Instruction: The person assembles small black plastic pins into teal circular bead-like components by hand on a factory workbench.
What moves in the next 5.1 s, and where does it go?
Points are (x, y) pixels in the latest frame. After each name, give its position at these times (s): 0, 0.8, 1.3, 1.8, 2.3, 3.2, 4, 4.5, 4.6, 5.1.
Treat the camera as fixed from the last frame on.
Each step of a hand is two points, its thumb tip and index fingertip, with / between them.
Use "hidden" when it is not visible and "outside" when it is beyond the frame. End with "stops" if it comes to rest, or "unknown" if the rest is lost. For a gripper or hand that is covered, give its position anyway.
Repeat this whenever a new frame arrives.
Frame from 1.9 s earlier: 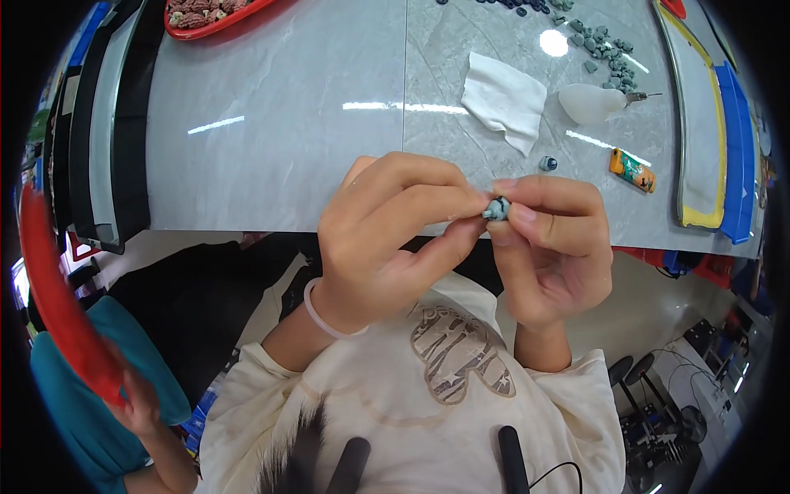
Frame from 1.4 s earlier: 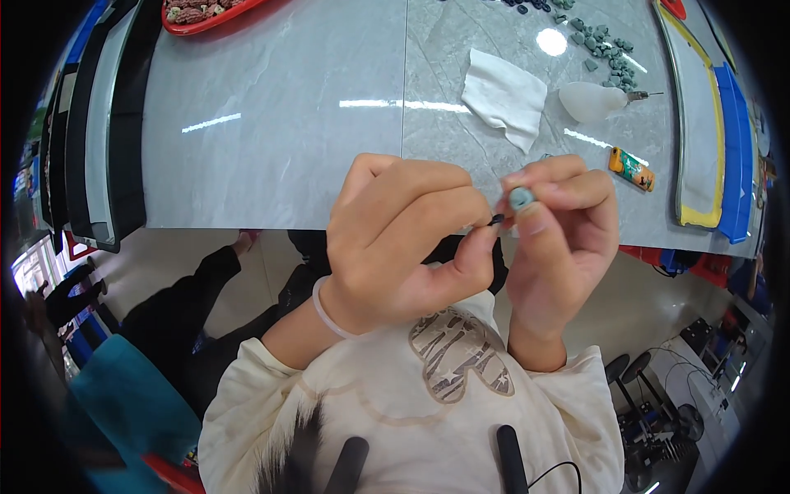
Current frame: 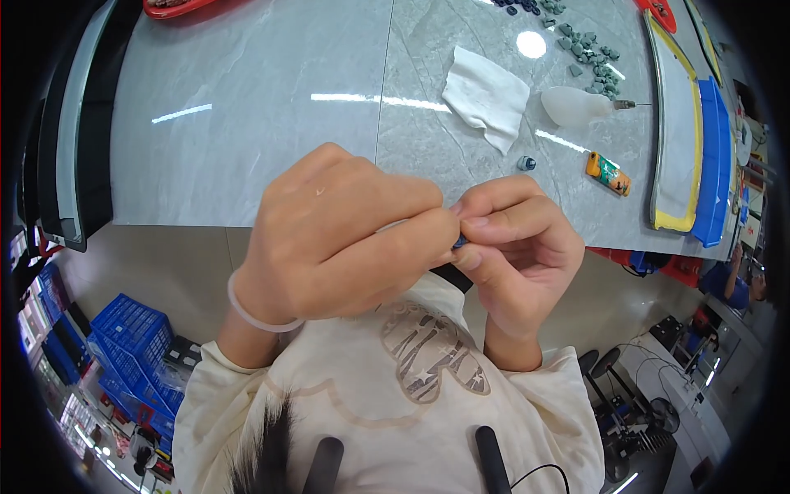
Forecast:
teal plastic component: (463, 238) (468, 222) (476, 238) (482, 253) (563, 187) (542, 170) stops
small dark plastic ring: (458, 243) (464, 245) (468, 246) (475, 259) (506, 222) (547, 170) stops
teal plastic component: hidden hidden hidden hidden hidden hidden hidden (516, 241) (522, 246) (534, 242)
small dark plastic ring: hidden hidden hidden hidden hidden hidden (466, 226) (493, 242) (502, 246) (524, 247)
left hand: (441, 249)/(434, 224) (437, 227)/(443, 212) (453, 252)/(455, 221) (465, 280)/(462, 254) (439, 208)/(454, 177) outside (435, 233)/(444, 204) (451, 235)/(473, 212) (454, 235)/(483, 217) (499, 243)/(496, 210)
right hand: (454, 251)/(476, 232) (457, 243)/(481, 218) (484, 251)/(489, 224) (472, 274)/(497, 251) (563, 194)/(573, 172) (639, 185)/(645, 174) (599, 215)/(608, 189) (501, 268)/(525, 224) (506, 270)/(533, 227) (520, 267)/(546, 246)

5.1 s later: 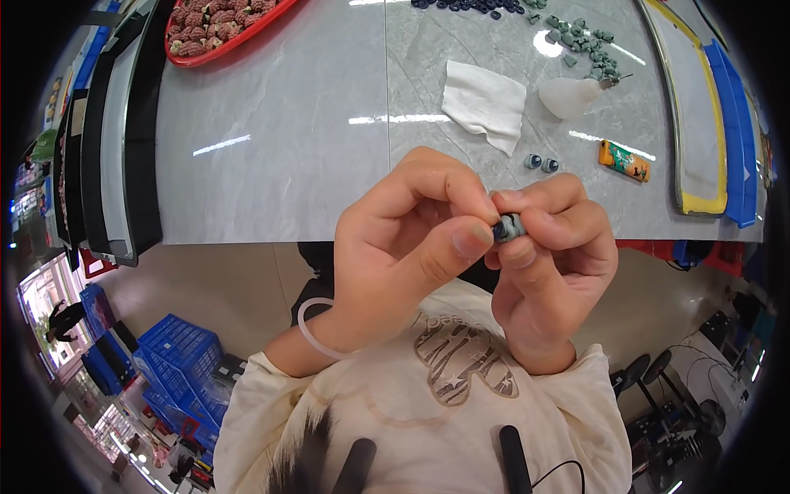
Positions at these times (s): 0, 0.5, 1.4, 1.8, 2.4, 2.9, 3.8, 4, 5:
teal plastic component: (510, 226) (574, 205) (563, 164) stops
small dark plastic ring: (497, 231) (567, 209) (567, 163) stops
teal plastic component: hidden hidden hidden (610, 86) (554, 201) (493, 204) (568, 202) (595, 162) (572, 154)
small dark plastic ring: hidden hidden hidden (434, 110) (474, 199) (480, 199) (560, 204) (564, 192) (577, 153)
left hand: (478, 230)/(478, 203) (475, 228)/(464, 202) outside (417, 116)/(414, 102) (441, 209)/(444, 192) (461, 207)/(456, 188) (477, 229)/(480, 192) (402, 79)/(415, 64) outside
right hand: (508, 254)/(532, 231) (568, 218)/(580, 180) (629, 130)/(630, 113) (622, 94)/(623, 82) (565, 232)/(575, 179) (503, 224)/(517, 203) (558, 211)/(573, 194) (595, 175)/(596, 152) (608, 77)/(605, 57)

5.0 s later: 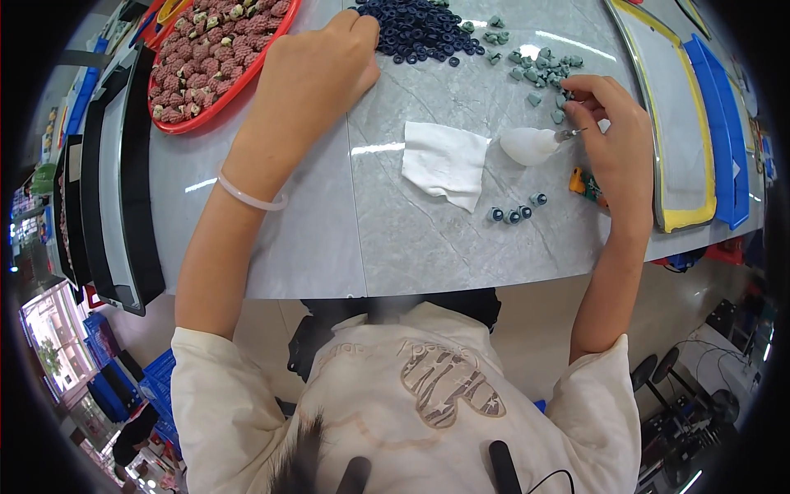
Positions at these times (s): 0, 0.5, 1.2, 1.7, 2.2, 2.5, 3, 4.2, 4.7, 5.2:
teal plastic component: (568, 95) (602, 100) (596, 220) (472, 238) (476, 247) (475, 274) (474, 287) (504, 277) (494, 283) (463, 276)
small dark plastic ring: hidden hidden (392, 127) (461, 244) (466, 246) (462, 268) (466, 282) (490, 278) (484, 273) (454, 290)
left hand: (370, 50)/(369, 41) (365, 42)/(358, 42) (385, 118)/(393, 126) (447, 241)/(451, 206) (457, 253)/(446, 216) (450, 270)/(454, 245) (450, 258)/(465, 270) (471, 285)/(464, 247) (458, 293)/(453, 257) (418, 268)/(431, 254)
right hand: (577, 106)/(573, 85) (603, 109)/(599, 85) (597, 235)/(608, 205) (475, 256)/(488, 226) (476, 258)/(494, 242) (479, 277)/(497, 280) (478, 288)/(485, 295) (488, 282)/(511, 289) (489, 298)/(504, 290) (467, 281)/(476, 281)

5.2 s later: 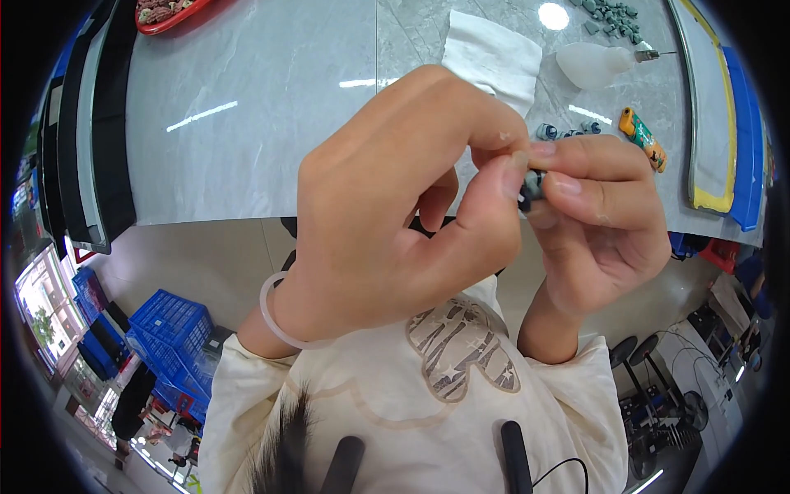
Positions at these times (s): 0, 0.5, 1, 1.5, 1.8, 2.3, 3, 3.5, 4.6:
teal plastic component: (533, 185) (541, 127) (604, 189) (580, 191) (567, 192) (550, 193) (586, 270) (584, 250) (554, 227)
small dark plastic ring: (525, 201) hidden hidden hidden hidden hidden (580, 285) (588, 266) (565, 236)
left hand: (475, 166)/(497, 147) (428, 87)/(432, 76) (449, 277)/(467, 277) (452, 224)/(454, 218) (450, 226)/(450, 221) (498, 292)/(507, 289) (548, 270)/(548, 252) (540, 240)/(572, 239) (540, 216)/(547, 207)
right hand: (530, 196)/(558, 190) (550, 144)/(569, 128) (598, 195)/(620, 185) (577, 226)/(592, 219) (565, 228)/(579, 223) (580, 227)/(593, 214) (588, 282)/(612, 265) (597, 268)/(607, 243) (545, 240)/(581, 243)

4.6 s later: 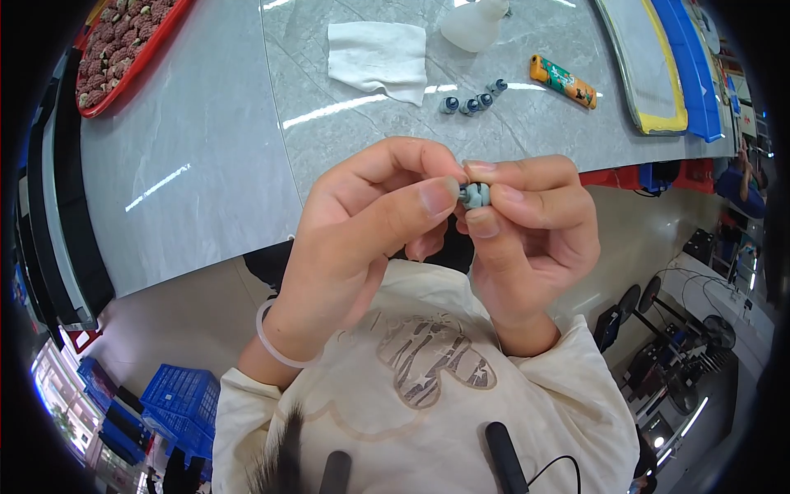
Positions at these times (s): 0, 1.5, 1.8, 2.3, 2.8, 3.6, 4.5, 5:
teal plastic component: (476, 195) hidden (473, 188) (534, 114) (510, 98) (499, 98) stops
small dark plastic ring: (462, 194) hidden (468, 201) (535, 108) (517, 97) (503, 95) stops
teal plastic component: hidden hidden hidden hidden hidden (633, 85) (439, 198) (432, 198)
small dark plastic ring: hidden hidden hidden hidden hidden (290, 192) (409, 216) (406, 210)
left hand: (441, 185)/(454, 176) (463, 271)/(431, 213) (459, 285)/(425, 174) (225, 35)/(239, 16) outside (253, 196)/(260, 162) (368, 225)/(370, 191) (367, 223)/(357, 180)
right hand: (466, 210)/(499, 198) (472, 217)/(466, 201) (510, 199)/(485, 129) (532, 129)/(532, 102) (516, 119)/(517, 98) (649, 87)/(640, 53) (418, 263)/(453, 189) (413, 263)/(449, 185)

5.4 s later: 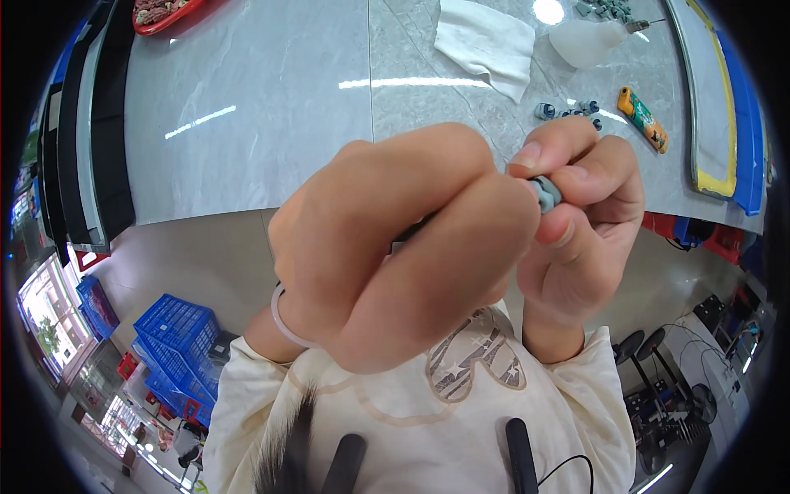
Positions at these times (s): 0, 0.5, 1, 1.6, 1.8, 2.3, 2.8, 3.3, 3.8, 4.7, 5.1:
teal plastic component: (544, 194) (541, 190) (603, 137) (595, 121) stops
small dark plastic ring: (522, 202) (529, 200) (572, 150) (595, 121) (600, 114) stops
teal plastic component: hidden hidden hidden hidden hidden (620, 22) (615, 133) (559, 130) (573, 140) (618, 143) (594, 128)
small dark plastic ring: hidden hidden hidden hidden hidden (373, 31) (501, 137) (520, 138) (531, 151) (580, 133) (598, 127)
left hand: (503, 200)/(512, 170) (520, 237)/(489, 163) outside outside outside (362, 15)/(364, 9) (498, 99)/(488, 94) (512, 120)/(502, 93) (535, 102)/(522, 109) outside outside
right hand: (550, 260)/(567, 191) (574, 236)/(567, 177) (608, 150)/(614, 128) (596, 132)/(607, 115) (643, 102)/(649, 77) (627, 28)/(623, 11) (633, 168)/(607, 101) (557, 163)/(583, 120) (554, 176)/(594, 149) (623, 154)/(630, 137) (631, 139)/(637, 116)

